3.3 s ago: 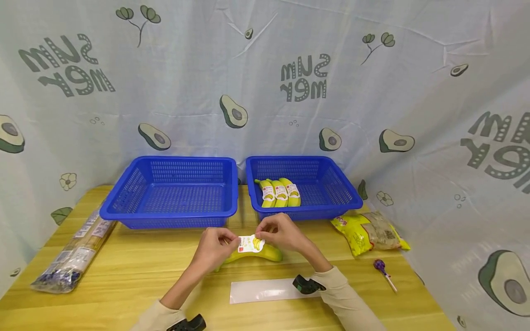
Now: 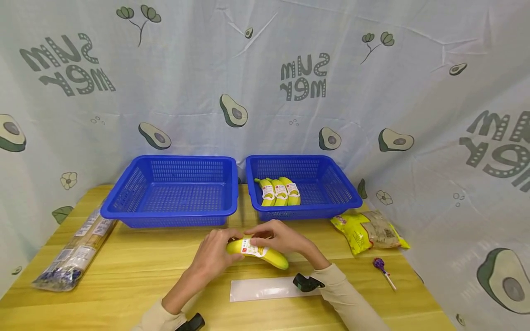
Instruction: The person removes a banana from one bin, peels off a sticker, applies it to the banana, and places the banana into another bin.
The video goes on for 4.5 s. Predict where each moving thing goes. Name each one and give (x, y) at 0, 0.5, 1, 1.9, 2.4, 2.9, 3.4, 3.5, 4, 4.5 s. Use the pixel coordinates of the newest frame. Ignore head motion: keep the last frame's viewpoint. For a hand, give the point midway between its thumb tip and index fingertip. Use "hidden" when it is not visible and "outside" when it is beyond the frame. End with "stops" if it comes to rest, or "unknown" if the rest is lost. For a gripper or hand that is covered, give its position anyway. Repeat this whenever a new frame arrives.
yellow banana: (253, 248) (252, 250) (254, 253) (259, 246) (270, 226) (268, 210) (271, 195) (272, 192) (275, 181) (281, 173)
white printed sticker: (253, 247) (253, 249) (254, 253) (260, 244) (272, 225) (270, 209) (275, 194) (275, 192) (279, 180) (285, 172)
left hand: (252, 249) (252, 251) (260, 252) (259, 236) (248, 221) (256, 213) (259, 208) (259, 207) (263, 206) (264, 207)
right hand: (257, 241) (258, 248) (262, 252) (270, 240) (284, 223) (282, 206) (287, 191) (287, 189) (291, 177) (298, 171)

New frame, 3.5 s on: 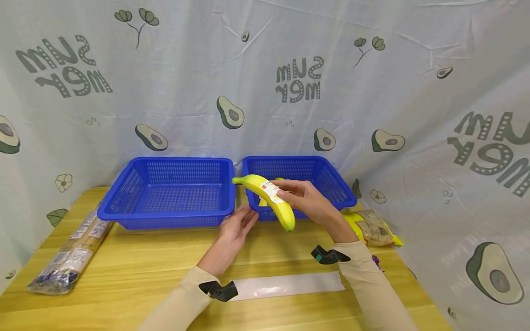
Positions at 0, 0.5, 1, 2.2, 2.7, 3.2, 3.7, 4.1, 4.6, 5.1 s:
yellow banana: (269, 191) (273, 181) (278, 173) (296, 167) (297, 168) (297, 169) (294, 172) (298, 169) (300, 175) (298, 181)
white printed sticker: (272, 191) (276, 180) (281, 172) (299, 166) (300, 167) (299, 169) (297, 171) (300, 168) (302, 175) (300, 180)
right hand: (284, 188) (287, 177) (294, 171) (312, 163) (313, 165) (312, 166) (309, 168) (312, 166) (315, 173) (312, 179)

